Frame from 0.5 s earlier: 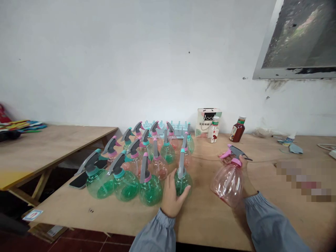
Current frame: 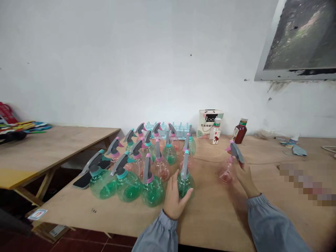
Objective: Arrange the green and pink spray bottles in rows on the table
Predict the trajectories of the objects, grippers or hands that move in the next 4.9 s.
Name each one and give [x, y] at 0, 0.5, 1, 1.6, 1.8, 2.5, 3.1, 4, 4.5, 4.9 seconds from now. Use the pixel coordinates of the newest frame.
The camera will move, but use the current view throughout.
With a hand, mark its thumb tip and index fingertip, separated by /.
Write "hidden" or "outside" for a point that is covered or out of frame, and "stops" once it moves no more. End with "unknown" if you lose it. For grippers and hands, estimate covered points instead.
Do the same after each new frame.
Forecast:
pink spray bottle: [229, 167] [225, 165] [226, 159] [233, 144] stops
green spray bottle with teal collar: [185, 179] [186, 179] [186, 179] [186, 181] [191, 182] [224, 180] [222, 184] [220, 178] [243, 163] [244, 165]
left hand: [188, 187]/[178, 170] [188, 187]/[180, 171] [188, 187]/[180, 171] [189, 191]/[180, 172] [192, 194]/[184, 172] [194, 157]/[180, 147] [195, 163]/[182, 151] stops
right hand: [231, 156]/[229, 151] [224, 158]/[223, 156] [219, 163]/[229, 157] [231, 147]/[243, 148] [218, 158]/[216, 151] [227, 157]/[216, 155] [227, 160]/[218, 158] [228, 161]/[220, 154] [244, 154]/[248, 149] [237, 163]/[253, 159]

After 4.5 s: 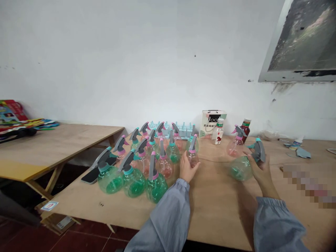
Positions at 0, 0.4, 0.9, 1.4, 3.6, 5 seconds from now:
green spray bottle with teal collar: [245, 163] [246, 165] [251, 156] stops
pink spray bottle: [193, 155] [193, 156] [198, 159] [217, 174] [227, 184] [269, 172]
green spray bottle with teal collar: [195, 141] [195, 141] [195, 141] [195, 141] [196, 153] [206, 170]
left hand: [198, 163]/[187, 150] [198, 163]/[187, 150] [202, 167]/[193, 153] [224, 189]/[210, 168] [201, 165]/[201, 154] [210, 184]/[213, 169]
right hand: [247, 155]/[251, 150] [240, 163]/[255, 160] [248, 156]/[260, 155] [211, 167]/[215, 152] [235, 163]/[231, 161] unknown

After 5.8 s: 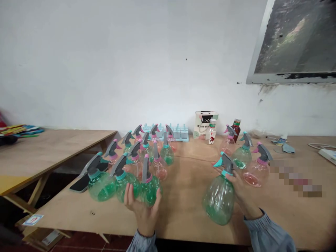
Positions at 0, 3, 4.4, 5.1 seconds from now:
green spray bottle with teal collar: [220, 193] [276, 191] stops
green spray bottle with pink collar: [150, 186] [181, 190] hidden [207, 181]
pink spray bottle: [159, 166] [159, 166] [164, 159] [164, 160]
left hand: [158, 186]/[133, 186] [184, 195]/[174, 180] [171, 162]/[164, 153] [171, 162]/[164, 153]
right hand: [221, 170]/[215, 164] [222, 192]/[222, 175] unknown

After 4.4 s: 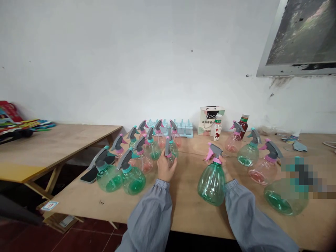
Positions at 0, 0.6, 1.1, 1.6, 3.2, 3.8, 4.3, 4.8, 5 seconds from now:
green spray bottle with pink collar: hidden [211, 177] [209, 167] [217, 155] [217, 139] stops
pink spray bottle: [168, 155] [169, 156] [169, 155] [169, 155] [205, 171] [204, 171] stops
left hand: [175, 158]/[168, 149] [175, 158]/[168, 149] [176, 158]/[168, 149] [176, 158]/[168, 149] [177, 149]/[166, 140] [183, 156]/[173, 143] stops

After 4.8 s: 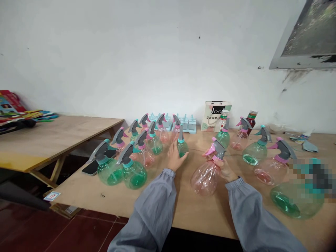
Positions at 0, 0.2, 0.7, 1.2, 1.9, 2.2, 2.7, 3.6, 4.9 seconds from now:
pink spray bottle: [207, 172] [207, 171] [232, 154] [233, 153] [236, 151] stops
green spray bottle with teal collar: [182, 145] [181, 145] [181, 145] [187, 147] [209, 165] [214, 171] [216, 173] [212, 174] [248, 172]
pink spray bottle: [176, 129] [176, 129] [176, 129] [176, 129] [178, 131] [178, 132] [182, 146] [182, 146] [188, 152]
left hand: [186, 152]/[177, 139] [186, 152]/[177, 139] [186, 152]/[177, 139] [191, 155]/[184, 141] [186, 142]/[185, 134] [183, 137]/[185, 130] [187, 152]/[186, 144] [187, 153]/[186, 144] [193, 165]/[194, 153]
right hand: [209, 158]/[204, 148] [210, 157]/[205, 148] [228, 144]/[230, 144] unknown

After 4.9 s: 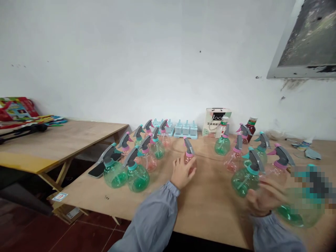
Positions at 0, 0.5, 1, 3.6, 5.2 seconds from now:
pink spray bottle: [189, 156] [197, 174] [215, 182] [266, 207] [266, 207]
green spray bottle with teal collar: [138, 174] [138, 174] [136, 173] [185, 186] [199, 182]
left hand: [194, 169]/[195, 158] [201, 187]/[203, 175] [142, 170]/[116, 168] [184, 195]/[179, 177] [157, 156]/[147, 151]
right hand: [232, 181]/[236, 172] [195, 169]/[196, 154] [221, 158]/[211, 155] [201, 198]/[209, 173] [208, 157]/[198, 155]

